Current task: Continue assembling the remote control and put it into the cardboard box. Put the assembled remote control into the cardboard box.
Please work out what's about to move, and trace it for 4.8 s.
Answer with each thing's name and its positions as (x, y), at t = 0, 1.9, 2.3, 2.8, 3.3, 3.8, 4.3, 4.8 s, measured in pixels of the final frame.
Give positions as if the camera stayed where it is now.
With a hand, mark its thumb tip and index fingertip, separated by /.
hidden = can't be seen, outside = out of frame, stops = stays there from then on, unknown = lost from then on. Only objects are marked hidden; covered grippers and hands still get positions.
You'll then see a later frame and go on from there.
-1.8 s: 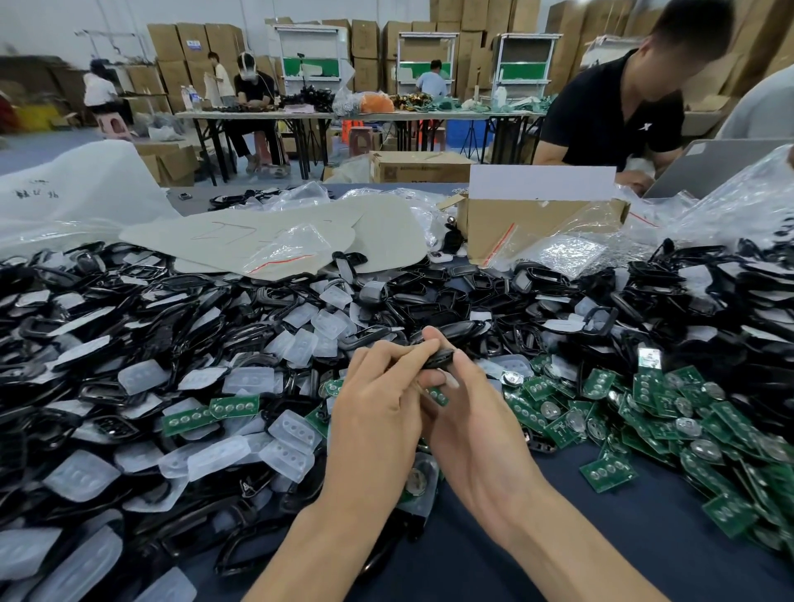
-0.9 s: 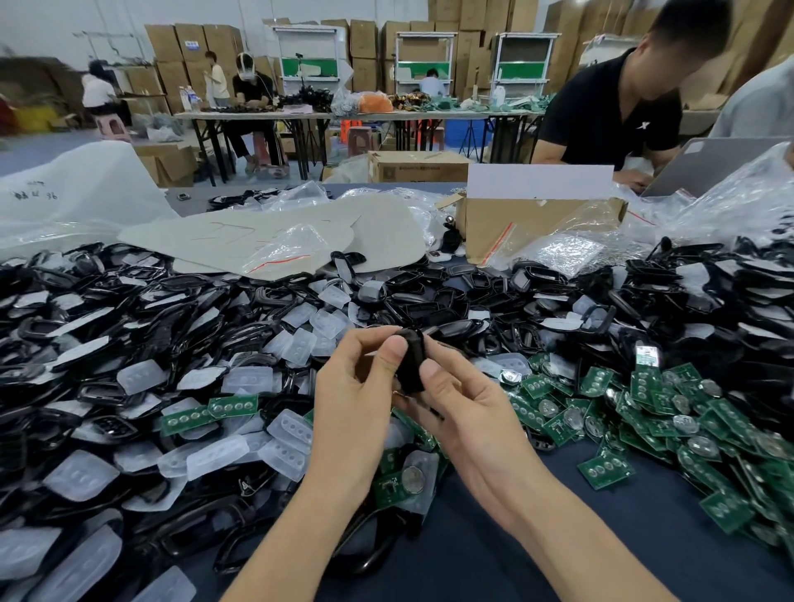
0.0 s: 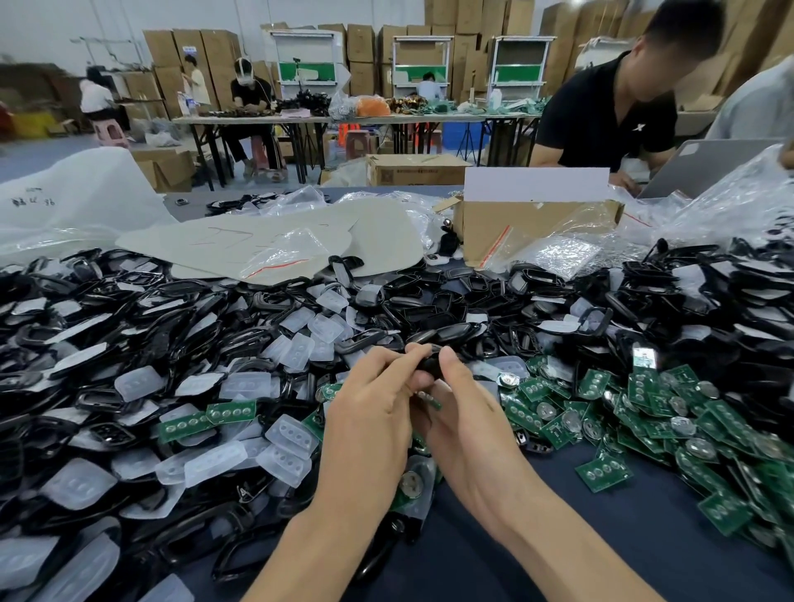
green circuit board: hidden hidden hidden hidden (309, 317) (293, 320) (311, 343) (329, 341)
black remote back shell: hidden hidden hidden hidden hidden (404, 302) (405, 331) (393, 348)
left hand: (403, 376)/(431, 339) outside (469, 482)/(469, 429) (476, 448)/(462, 438) (305, 314)/(322, 331) (303, 321)/(303, 328) (319, 346)/(324, 332) (320, 337)/(331, 330)
right hand: (443, 351)/(393, 360) outside (591, 335)/(606, 309) (531, 301)/(540, 275) (396, 293)/(402, 291) (405, 309)/(398, 311) (400, 336)/(392, 307) (407, 342)/(397, 326)

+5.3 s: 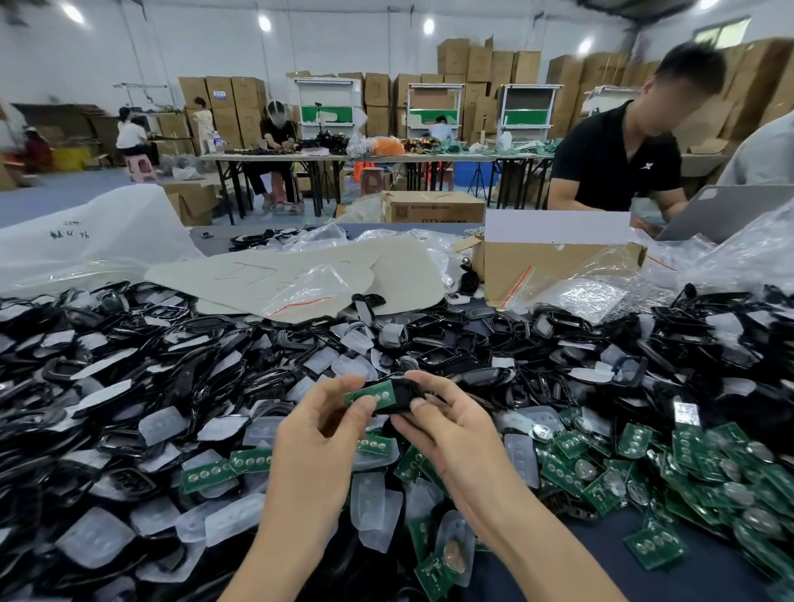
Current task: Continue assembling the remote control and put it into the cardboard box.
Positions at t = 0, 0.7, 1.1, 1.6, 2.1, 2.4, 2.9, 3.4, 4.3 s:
green circuit board: (371, 396) (374, 403) (374, 403) (373, 398) (378, 395) (382, 394) (434, 368) (430, 357) (67, 306)
black remote back shell: (397, 395) (390, 394) (384, 394) (384, 393) (381, 395) (383, 393) (434, 369) (424, 367) (61, 308)
left hand: (371, 399)/(369, 383) (370, 403)/(374, 391) (369, 400)/(367, 388) (375, 396)/(361, 384) (377, 396)/(379, 393) (382, 398)/(384, 392) (377, 395)/(376, 384) (281, 372)/(295, 366) outside
right hand: (412, 402)/(402, 378) (396, 404)/(391, 383) (393, 407)/(390, 387) (386, 407)/(393, 393) (392, 405)/(397, 390) (390, 396)/(393, 381) (422, 381)/(423, 368) (413, 364)/(424, 349) (64, 304)/(41, 292)

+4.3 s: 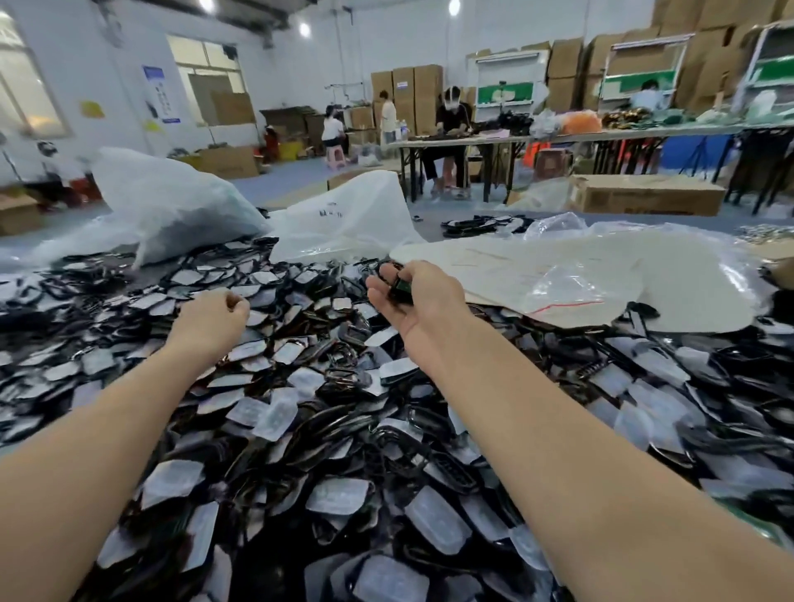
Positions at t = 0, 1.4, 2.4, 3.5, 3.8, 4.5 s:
green circuit board: (403, 287) (488, 305) hidden hidden hidden hidden
black remote back shell: (398, 288) (487, 310) outside outside outside outside
left hand: (244, 301)/(244, 308) (363, 286)/(355, 285) outside outside outside outside
right hand: (397, 284)/(390, 272) (477, 293)/(471, 286) outside outside outside outside

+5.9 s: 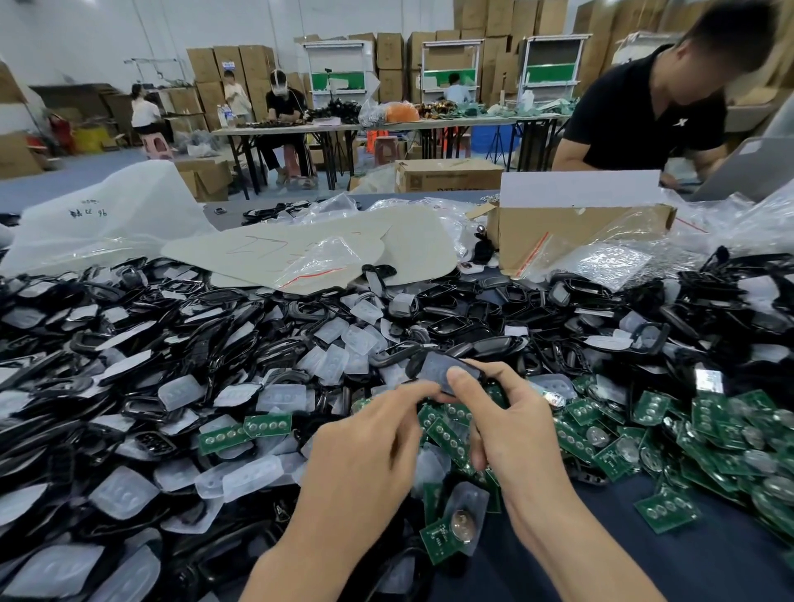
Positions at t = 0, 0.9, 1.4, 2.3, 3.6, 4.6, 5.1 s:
green circuit board: hidden hidden (465, 406) (470, 426) (451, 435) (451, 381) (436, 404)
black remote back shell: hidden (466, 440) (465, 429) (469, 432) (452, 442) (460, 382) (444, 400)
black remote front shell with translucent button pad: (444, 371) (413, 384) (408, 382) (414, 386) (397, 374) (398, 372) (417, 372)
left hand: (417, 412)/(442, 383) (398, 376)/(403, 367) (390, 374)/(395, 368) (400, 380)/(399, 366) (411, 378)/(428, 377) (401, 380)/(404, 349) (411, 389)/(415, 350)
right hand: (458, 364)/(458, 369) (434, 378)/(422, 384) (423, 398)/(419, 366) (456, 377)/(422, 370) (432, 379)/(407, 369) (429, 385)/(437, 399) (418, 406)/(431, 430)

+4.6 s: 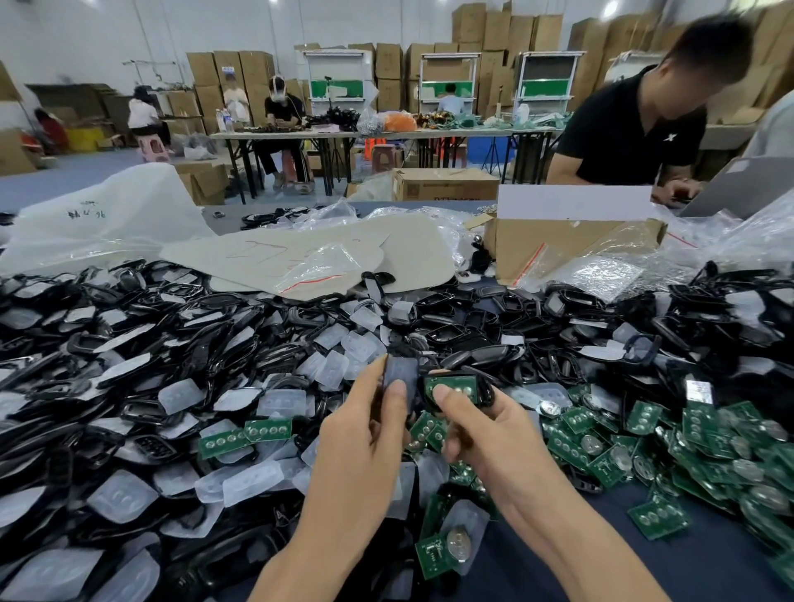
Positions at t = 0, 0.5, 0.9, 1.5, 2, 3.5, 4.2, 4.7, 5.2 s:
green circuit board: (452, 389) (436, 410) (435, 411) hidden hidden hidden hidden hidden hidden
black remote back shell: (460, 390) (444, 407) (442, 408) (439, 399) (433, 400) (417, 406) (421, 393) (413, 387) (421, 390)
black remote front shell with translucent button pad: (399, 379) (418, 379) (420, 379) (434, 392) (429, 396) (414, 404) (421, 389) (413, 383) (421, 386)
left hand: (402, 387)/(404, 357) (412, 396)/(416, 357) (412, 397)/(411, 356) (402, 423)/(437, 366) (434, 422)/(449, 379) (405, 415)/(419, 411) (404, 389)/(410, 379) (402, 394)/(417, 376) (420, 395)/(425, 368)
right hand: (430, 392)/(437, 406) (418, 413)/(431, 436) (410, 411)/(405, 424) (418, 405)/(407, 407) (432, 376)/(411, 386) (429, 380)/(401, 406) (431, 392)/(422, 367) (454, 374)/(417, 361) (448, 379)/(409, 368)

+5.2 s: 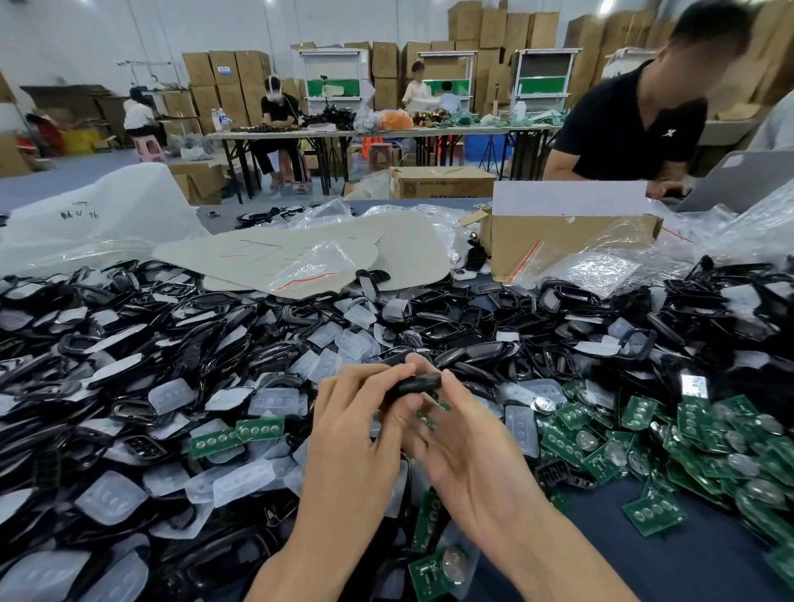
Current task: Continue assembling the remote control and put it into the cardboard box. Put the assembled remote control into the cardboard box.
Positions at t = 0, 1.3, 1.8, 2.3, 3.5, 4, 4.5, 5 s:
left hand: (412, 392)/(417, 365) (419, 394)/(425, 355) (387, 418)/(418, 359) (407, 395)/(421, 359) unknown
right hand: (441, 376)/(401, 365) (415, 390)/(410, 364) (423, 375)/(375, 388) (433, 372)/(395, 364) unknown

